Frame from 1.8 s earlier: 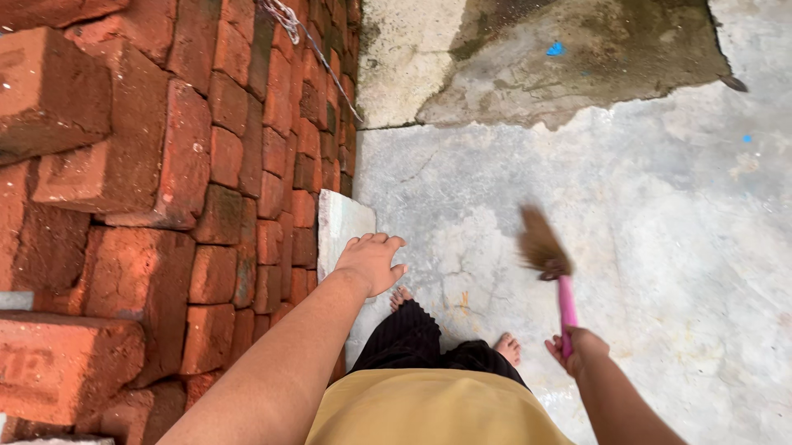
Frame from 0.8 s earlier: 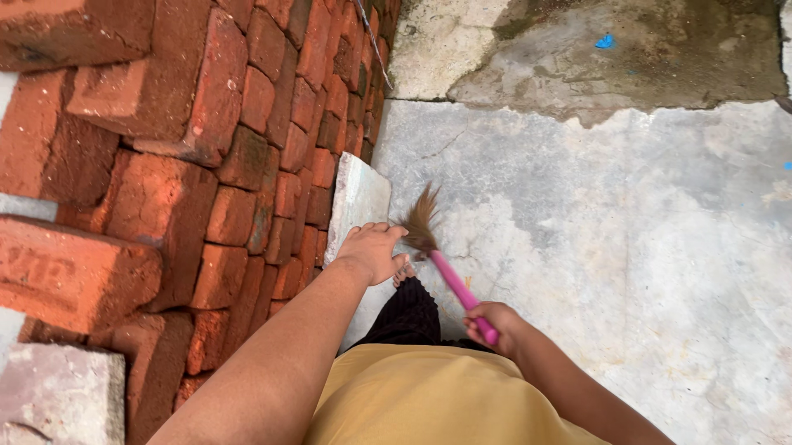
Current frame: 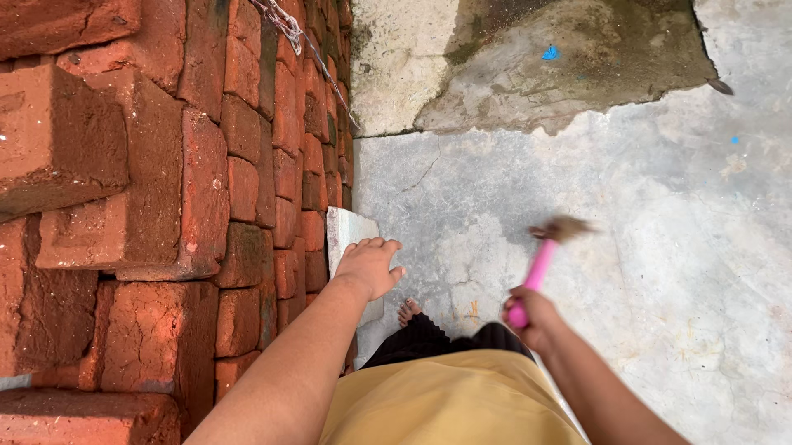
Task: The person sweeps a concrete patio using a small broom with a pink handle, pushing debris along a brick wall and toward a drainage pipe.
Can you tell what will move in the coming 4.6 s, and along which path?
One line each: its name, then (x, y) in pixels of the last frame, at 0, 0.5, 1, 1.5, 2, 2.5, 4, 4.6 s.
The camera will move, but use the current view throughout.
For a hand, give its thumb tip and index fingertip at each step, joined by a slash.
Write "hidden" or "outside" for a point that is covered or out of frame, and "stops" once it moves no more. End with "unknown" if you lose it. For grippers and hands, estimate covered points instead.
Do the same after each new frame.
small broom with pink handle: (546, 251) (460, 228) (602, 230) (442, 206) (532, 190) (529, 176) (428, 172) (534, 154)
left hand: (401, 270)/(397, 246) (419, 244)/(410, 222) (443, 226)/(437, 206) (450, 200)/(442, 179) (429, 205)/(421, 188) (439, 192)/(435, 175) (425, 151)/(419, 137) (416, 135)/(413, 119)
right hand: (511, 292)/(514, 295) (494, 274)/(494, 268) (572, 260)/(573, 267) (459, 254)/(459, 262) (550, 229)/(549, 237) (490, 222)/(491, 226) (453, 208)/(453, 211) (485, 181)/(483, 187)

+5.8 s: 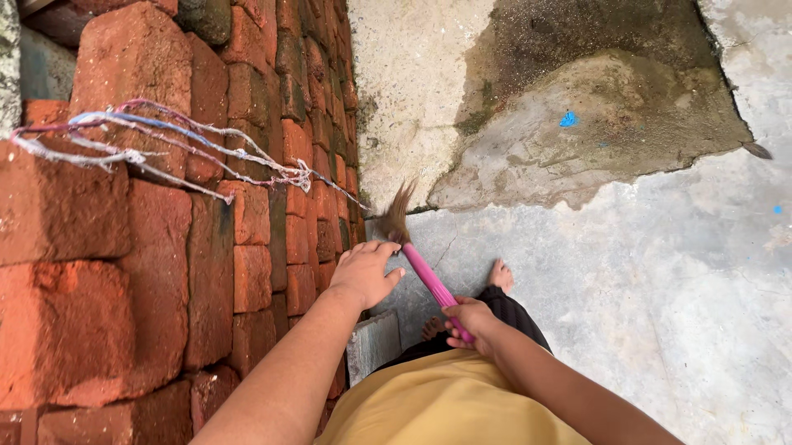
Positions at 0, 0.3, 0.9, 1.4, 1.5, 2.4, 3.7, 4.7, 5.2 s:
small broom with pink handle: (417, 261) (465, 243) (462, 232) (530, 149) (509, 145) (470, 115) (452, 97) (456, 15) (446, 28)
left hand: (401, 272)/(396, 246) (412, 255)/(406, 232) (463, 176)/(449, 161) (454, 157)/(440, 144) (451, 156)/(438, 143) (387, 113)/(380, 102) (370, 67)/(364, 61) (380, 21)/(371, 19) (387, 5)/(379, 4)
right hand: (445, 307)/(449, 296) (490, 299)/(498, 288) (500, 272)/(509, 261) (526, 209)/(531, 212) (516, 220)/(525, 213) (473, 179)/(489, 171) (465, 134)/(476, 132) (463, 53)/(477, 52) (464, 52)/(472, 57)

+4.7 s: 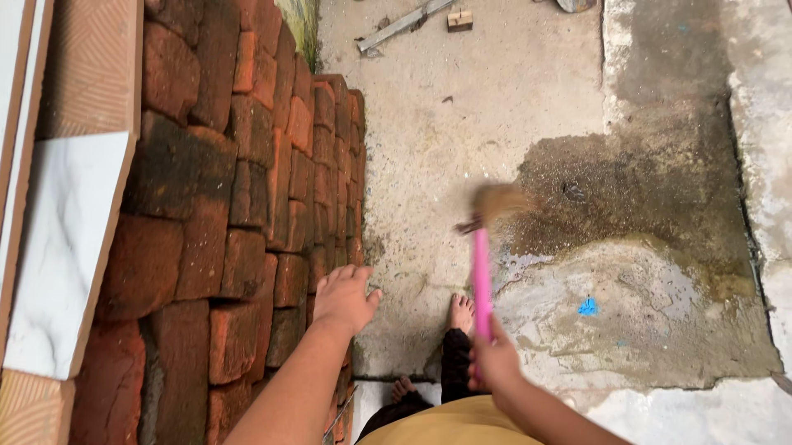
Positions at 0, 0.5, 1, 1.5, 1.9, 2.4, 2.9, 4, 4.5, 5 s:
small broom with pink handle: (480, 253) (466, 231) (413, 220) (466, 204) (411, 197) (449, 174) (370, 180) (436, 124) (484, 81) (443, 104)
left hand: (378, 293)/(368, 268) (390, 271)/(382, 248) (376, 250)/(368, 226) (348, 216)/(344, 194) (343, 199)/(341, 179) (342, 193)/(342, 173) (356, 179)/(352, 159) (372, 128)/(366, 114) (386, 112)/(380, 96) (380, 91)/(374, 76)
right hand: (478, 335)/(497, 313) (482, 287)/(491, 277) (424, 296)/(438, 272) (461, 258)/(473, 251) (405, 275)/(423, 259) (423, 225)/(444, 225) (391, 231)/(402, 227) (457, 173)/(473, 172) (458, 154)/(476, 153) (465, 156)/(472, 152)

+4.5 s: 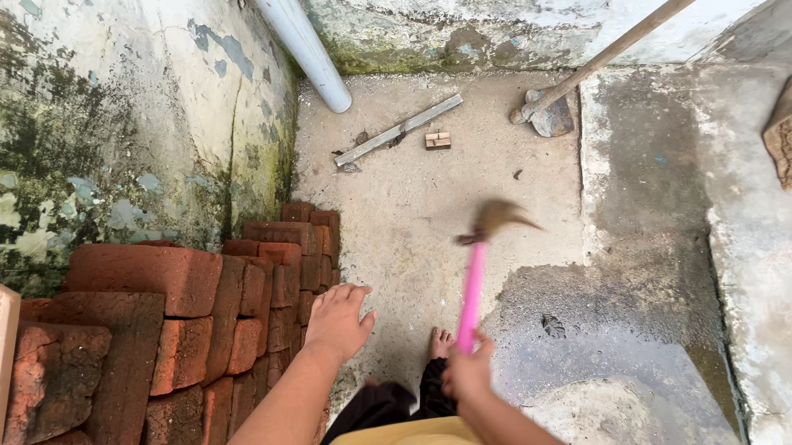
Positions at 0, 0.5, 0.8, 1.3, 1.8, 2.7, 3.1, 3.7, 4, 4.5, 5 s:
small broom with pink handle: (478, 258) (435, 256) (497, 242) (374, 231) (522, 208) (497, 188) (372, 197) (426, 162) (370, 185) (428, 148) (405, 180)
thin brown straw: hidden hidden hidden hidden hidden (482, 172) (457, 171) stops
left hand: (372, 314)/(367, 287) (366, 289)/(361, 265) (359, 277)/(354, 251) (350, 236)/(345, 207) (348, 221)/(345, 194) (362, 200)/(358, 173) (369, 180)/(363, 154) (368, 169)/(359, 146) (370, 163)/(361, 141) (393, 155)/(384, 133) (389, 150)/(380, 127)
right hand: (450, 346)/(470, 336) (458, 322)/(465, 309) (465, 302)/(489, 296) (418, 287)/(426, 275) (468, 256)/(472, 262) (461, 234)/(487, 231) (378, 239)/(392, 230) (405, 215)/(412, 214) (396, 215)/(403, 208) (406, 208)/(411, 210) (422, 226)/(420, 221)

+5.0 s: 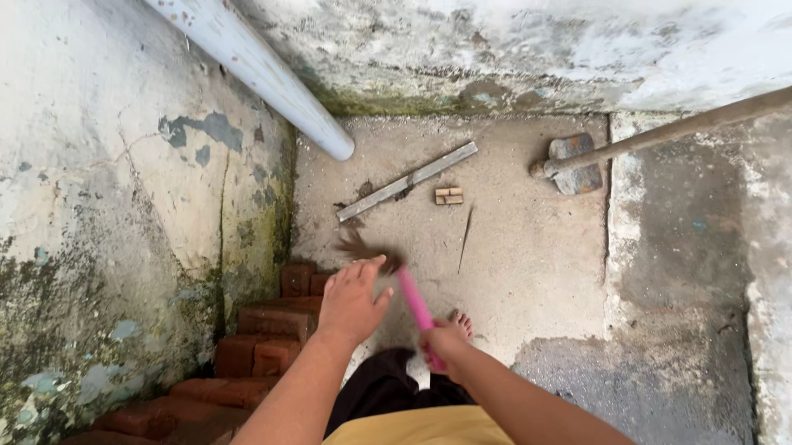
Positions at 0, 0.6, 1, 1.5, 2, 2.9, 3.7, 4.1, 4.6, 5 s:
small broom with pink handle: (406, 284) (359, 270) (326, 294) (322, 240) (343, 223) (319, 234) (297, 236) (353, 191) (377, 178) (413, 191)
left hand: (387, 292)/(378, 258) (310, 296)/(300, 267) (280, 295)/(271, 271) (291, 289)/(280, 260) (295, 257)/(284, 229) (303, 206)/(293, 180) (294, 195)/(285, 169) (289, 201)/(279, 178) (291, 203)/(279, 179) (306, 214)/(295, 190)
right hand: (422, 348)/(421, 336) (392, 337)/(398, 306) (369, 365)/(376, 330) (336, 338)/(357, 298) (351, 297)/(367, 268) (331, 320)/(354, 286) (312, 273)/(328, 257) (329, 256)/(360, 233) (378, 220)/(387, 214) (383, 268)/(418, 246)

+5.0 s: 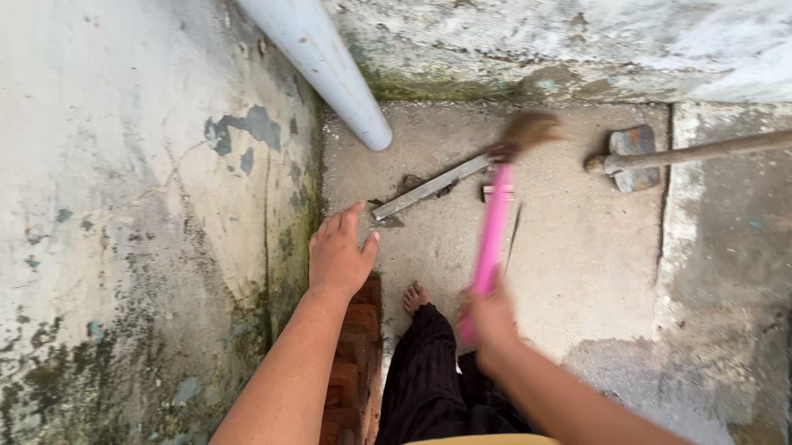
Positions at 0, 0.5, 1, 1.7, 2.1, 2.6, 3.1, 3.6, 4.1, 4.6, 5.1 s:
small broom with pink handle: (499, 204) (479, 191) (496, 245) (618, 226) (440, 335) (574, 284) (457, 350) (632, 368) (416, 424) (639, 391) (433, 410)
small wooden block: (496, 193) (496, 193) (496, 193) (496, 193) (496, 193) (521, 189) (519, 199) stops
thin brown straw: (512, 237) (512, 237) (512, 237) (512, 237) (512, 237) (512, 237) (512, 237) (589, 319) outside stops
left hand: (375, 233)/(358, 202) (406, 243)/(389, 207) (419, 263)/(401, 227) (424, 312)/(403, 277) (455, 307)/(436, 270) (468, 326)/(449, 289) (473, 360)/(456, 319) (453, 415)/(443, 371) outside/(435, 400) outside/(433, 405) outside/(446, 404)
right hand: (466, 298)/(499, 268) (494, 257)/(502, 241) (476, 361)/(501, 318) (567, 279)/(576, 273) (480, 415)/(479, 374) (568, 342)/(566, 342) (487, 431)/(488, 428) (580, 412)/(584, 410) outside (574, 435)/(588, 424) outside

